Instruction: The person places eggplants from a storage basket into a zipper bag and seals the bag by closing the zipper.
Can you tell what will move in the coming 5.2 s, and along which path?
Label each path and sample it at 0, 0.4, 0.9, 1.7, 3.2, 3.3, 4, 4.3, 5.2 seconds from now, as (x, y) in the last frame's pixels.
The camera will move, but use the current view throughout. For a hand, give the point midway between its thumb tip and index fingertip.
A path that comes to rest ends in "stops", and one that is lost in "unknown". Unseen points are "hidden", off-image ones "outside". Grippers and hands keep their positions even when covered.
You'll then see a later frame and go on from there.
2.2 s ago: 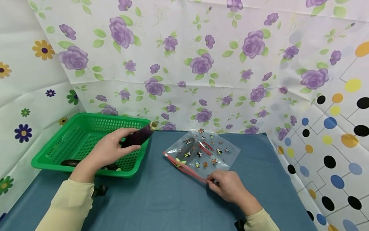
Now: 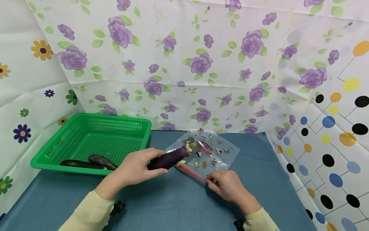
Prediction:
smooth purple eggplant: (167, 160) (170, 165) (172, 169) (175, 179) (166, 180) stops
left hand: (166, 163) (168, 167) (171, 172) (173, 182) (163, 183) (163, 183) (162, 185) stops

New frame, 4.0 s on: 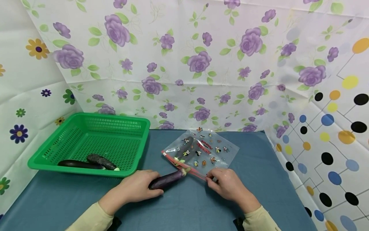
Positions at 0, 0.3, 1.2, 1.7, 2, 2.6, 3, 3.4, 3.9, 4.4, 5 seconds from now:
smooth purple eggplant: (164, 181) (163, 181) (165, 180) (166, 180) (167, 180) (174, 174) (177, 171) (180, 169) (183, 167) (184, 165) (185, 164)
left hand: (161, 185) (160, 184) (159, 185) (158, 186) (160, 185) (166, 181) (169, 179) (172, 176) (175, 174) (177, 171) (177, 171)

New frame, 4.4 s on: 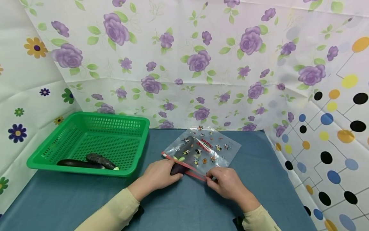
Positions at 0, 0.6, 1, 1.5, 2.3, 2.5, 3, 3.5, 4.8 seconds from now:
smooth purple eggplant: (184, 164) (185, 164) (185, 164) (185, 164) (184, 164) (185, 163) (186, 161) (187, 160) (191, 157)

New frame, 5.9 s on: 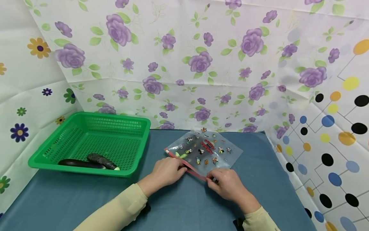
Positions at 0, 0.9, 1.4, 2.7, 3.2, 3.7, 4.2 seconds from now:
left hand: (182, 169) (180, 160) (167, 152) (128, 138) (123, 138) (118, 138) (116, 141)

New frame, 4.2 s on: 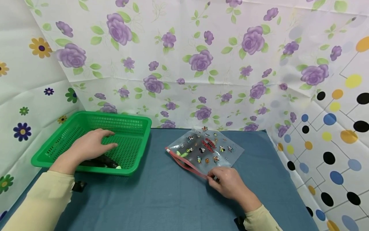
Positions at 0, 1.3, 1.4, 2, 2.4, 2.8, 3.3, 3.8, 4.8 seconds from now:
mottled dark eggplant with green tip: (104, 160) (104, 160) (104, 160) (105, 159) (108, 160) (110, 157) (111, 154) (113, 151) (120, 142)
left hand: (117, 140) (108, 148) (108, 149) (105, 154) (104, 156) (104, 156) (106, 154) (108, 151) (116, 145)

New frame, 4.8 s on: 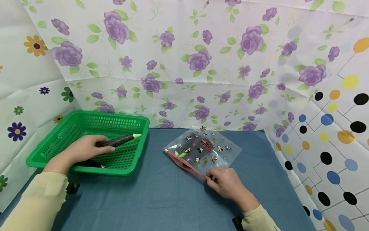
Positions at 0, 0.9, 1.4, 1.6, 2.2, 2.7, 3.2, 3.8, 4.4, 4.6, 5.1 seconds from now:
mottled dark eggplant with green tip: (117, 142) (122, 139) (129, 138) (132, 138) (140, 141) (146, 144) (153, 148) (159, 153) (167, 160) (168, 163) (170, 168)
left hand: (114, 145) (119, 142) (126, 143) (129, 143) (136, 146) (141, 148) (147, 154) (153, 158) (161, 165) (162, 168) (164, 173)

